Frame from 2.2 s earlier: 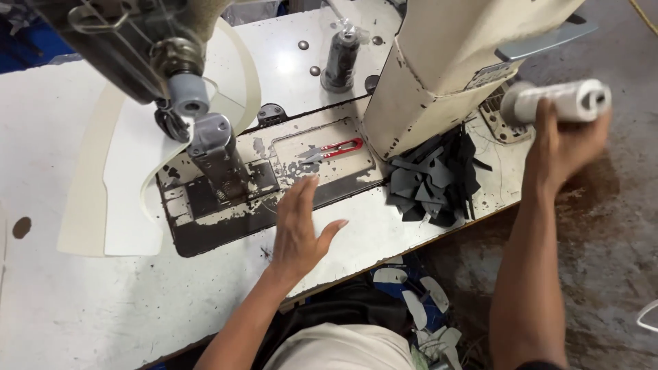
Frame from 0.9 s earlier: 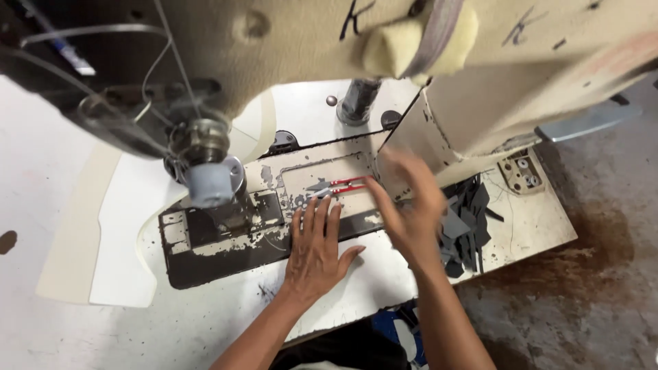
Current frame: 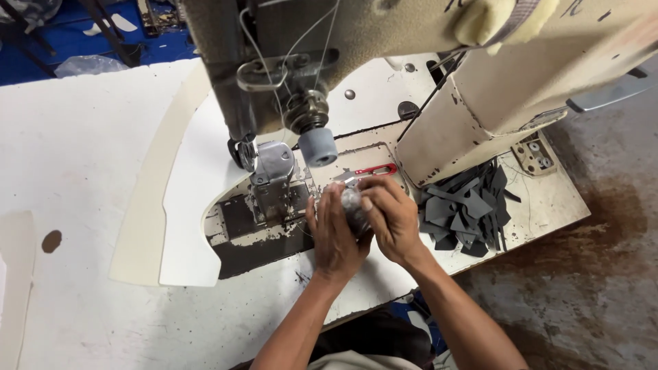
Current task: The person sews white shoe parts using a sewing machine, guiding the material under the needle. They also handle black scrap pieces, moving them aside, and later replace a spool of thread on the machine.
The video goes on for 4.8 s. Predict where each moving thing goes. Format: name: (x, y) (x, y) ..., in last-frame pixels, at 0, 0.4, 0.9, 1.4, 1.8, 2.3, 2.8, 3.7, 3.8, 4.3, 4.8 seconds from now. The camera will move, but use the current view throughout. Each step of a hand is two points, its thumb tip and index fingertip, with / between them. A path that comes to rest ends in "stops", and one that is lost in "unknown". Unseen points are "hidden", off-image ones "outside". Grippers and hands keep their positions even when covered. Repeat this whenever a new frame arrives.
black thread spool: (353, 209) (348, 219) (350, 217) (346, 204) (345, 208) (338, 203) (333, 203) (344, 200) (350, 196) (348, 196) (349, 210)
clear plastic spool wrapper: (351, 197) (345, 202) (352, 201) (358, 179) (351, 180) (436, 199) hidden hidden hidden hidden hidden
white U-shaped shoe upper: (12, 288) (12, 288) (12, 288) (12, 288) (12, 288) (12, 288) (12, 288) (12, 288) (12, 288) outside (43, 317)
left hand: (368, 221)/(333, 189) (364, 224)/(346, 205) (365, 226)/(325, 196) (363, 218)/(328, 199) (365, 220)/(330, 194) (361, 216)/(329, 198) (346, 216)/(323, 182) (297, 264)/(284, 250) (201, 297)/(183, 291) (4, 327)/outside (233, 299)/(228, 293)
right hand: (361, 200)/(360, 198) (348, 190)/(351, 194) (365, 172)/(352, 181) (363, 165)/(356, 157) (351, 167)/(346, 184) (446, 174)/(430, 185) (484, 307)/(495, 275) (370, 216)/(374, 212) (369, 212)/(377, 208) (362, 215)/(376, 212) (370, 224)/(368, 221)

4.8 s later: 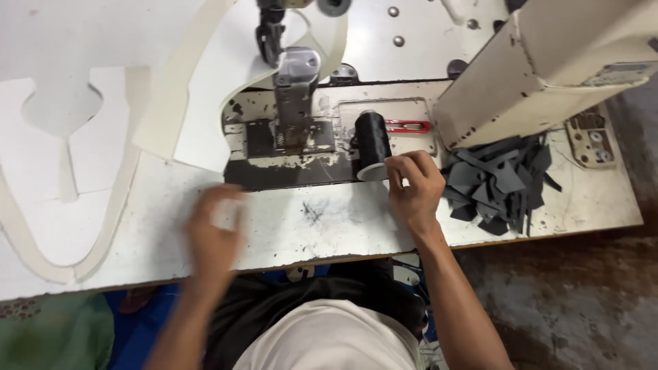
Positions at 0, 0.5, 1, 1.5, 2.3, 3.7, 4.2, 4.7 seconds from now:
black thread spool: (373, 145) (375, 149) (374, 146) (366, 147) (363, 144) stops
red thread snips: (404, 126) (404, 126) (404, 126) (404, 126) (390, 141) (376, 144) stops
left hand: (242, 206)/(238, 197) (367, 138)/(375, 121) (365, 129)/(360, 125) (352, 119)/(348, 123) (348, 119)/(347, 124) stops
right hand: (391, 166)/(390, 160) (401, 169)/(390, 162) (396, 168)/(386, 160) (403, 149)/(407, 132) (400, 152)/(396, 154) (378, 155)/(399, 163) (376, 152)/(398, 165) (380, 150)/(400, 159)

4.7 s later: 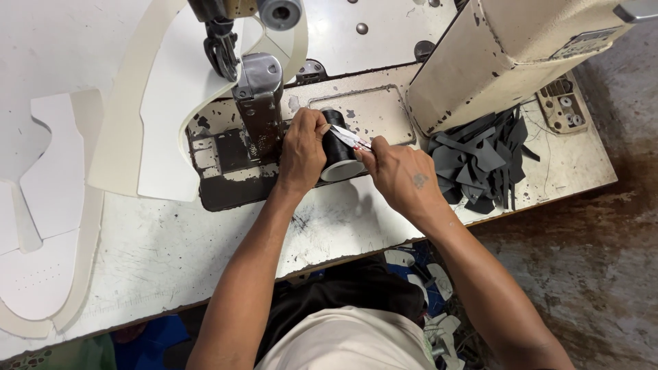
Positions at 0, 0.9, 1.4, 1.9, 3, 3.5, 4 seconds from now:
black thread spool: (338, 147) (336, 146) (338, 144) (367, 122) (384, 155) (397, 143) (395, 142)
red thread snips: (354, 141) (352, 139) (378, 127) (383, 134) stops
left hand: (320, 125)/(318, 126) (319, 123)/(318, 125) (317, 122)/(316, 124) (318, 121)/(316, 123) (310, 135)/(320, 148) (227, 208)/(221, 197) (387, 161)/(361, 116)
right hand: (359, 152)/(381, 158) (358, 146)/(371, 160) (373, 148)/(391, 129) (395, 136)/(394, 140) (433, 155)/(432, 158) (450, 149)/(448, 154) (449, 149)/(446, 155)

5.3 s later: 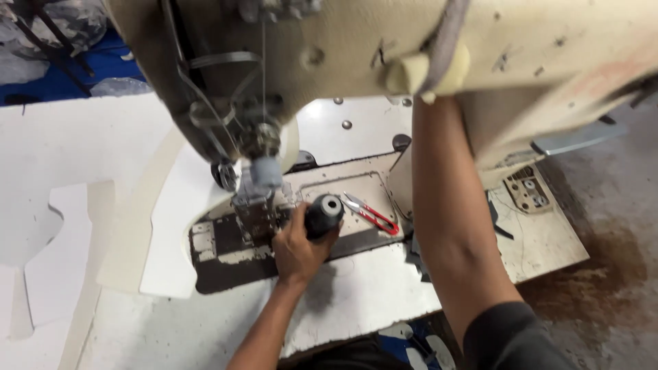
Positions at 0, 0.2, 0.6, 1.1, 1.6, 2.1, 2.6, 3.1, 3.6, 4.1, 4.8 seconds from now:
black thread spool: (323, 217) (322, 216) (322, 219) (322, 221) (334, 176) hidden hidden hidden hidden hidden hidden
left hand: (339, 221)/(311, 202) (338, 222)/(310, 205) (338, 224)/(312, 207) (339, 227)/(312, 207) (356, 179)/(327, 166) (402, 35)/(384, 35) (413, 39)/(396, 33) (389, 85)/(392, 98) (387, 188)/(395, 193) (383, 219)/(383, 218) (365, 235)/(362, 217)
right hand: (379, 45)/(405, 18) (372, 24)/(393, 5) (382, 35)/(388, 28) (531, 93)/(518, 102) (601, 43)/(615, 56) (581, 40)/(599, 36) (590, 42)/(614, 38) (575, 62)/(608, 57) (400, 219)/(397, 220) (382, 241)/(374, 241) (378, 213)/(374, 211)

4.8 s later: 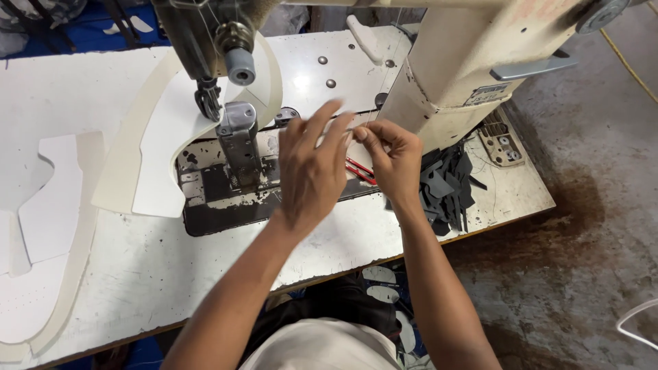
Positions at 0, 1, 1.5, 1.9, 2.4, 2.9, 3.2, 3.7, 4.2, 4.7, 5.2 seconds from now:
red thread snips: (360, 172) (345, 165) (334, 236) (361, 244) (382, 139) (381, 155) (395, 159) (379, 135) (363, 161) (364, 174) (364, 174)
left hand: (345, 138)/(342, 119) (352, 110)/(354, 110) (336, 111)/(345, 111) (333, 115)/(340, 112) (347, 116)/(346, 112) (351, 114)/(348, 112) (347, 113)/(348, 112) (351, 115)/(350, 109) (346, 111)/(347, 110) (345, 111)/(351, 111) (351, 111)/(357, 111)
right hand: (360, 129)/(357, 129) (345, 171)/(352, 155) (345, 234)/(339, 231) (363, 259)/(360, 235) (365, 146)/(388, 135) (362, 158)/(375, 154) (379, 165)/(394, 154) (359, 144)/(382, 133) (355, 171)/(369, 164) (364, 134)/(374, 115) (368, 121)/(368, 114)

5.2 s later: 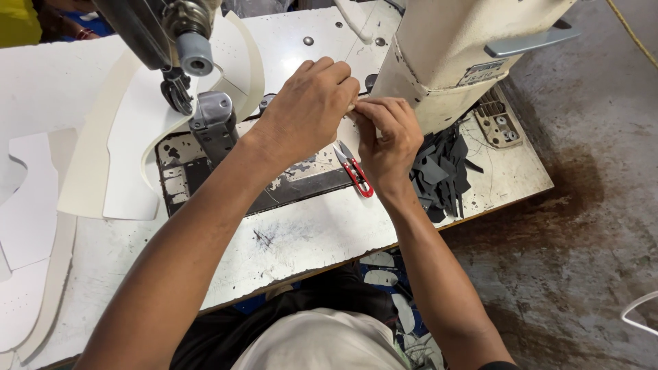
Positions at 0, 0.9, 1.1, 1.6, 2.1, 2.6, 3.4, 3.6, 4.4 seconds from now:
left hand: (337, 100)/(344, 100) (335, 56)/(333, 63) (333, 49)/(335, 56) (325, 51)/(331, 47) (325, 57)/(333, 49) (328, 54)/(332, 52) (335, 57)/(339, 53) (340, 54)/(344, 51) (346, 56)/(346, 57)
right hand: (356, 110)/(355, 103) (372, 50)/(358, 51) (366, 35)/(355, 37) (345, 61)/(346, 53) (344, 64)/(348, 60) (344, 58)/(352, 61) (354, 81)/(362, 88) (365, 76)/(373, 88) (369, 119)/(372, 104)

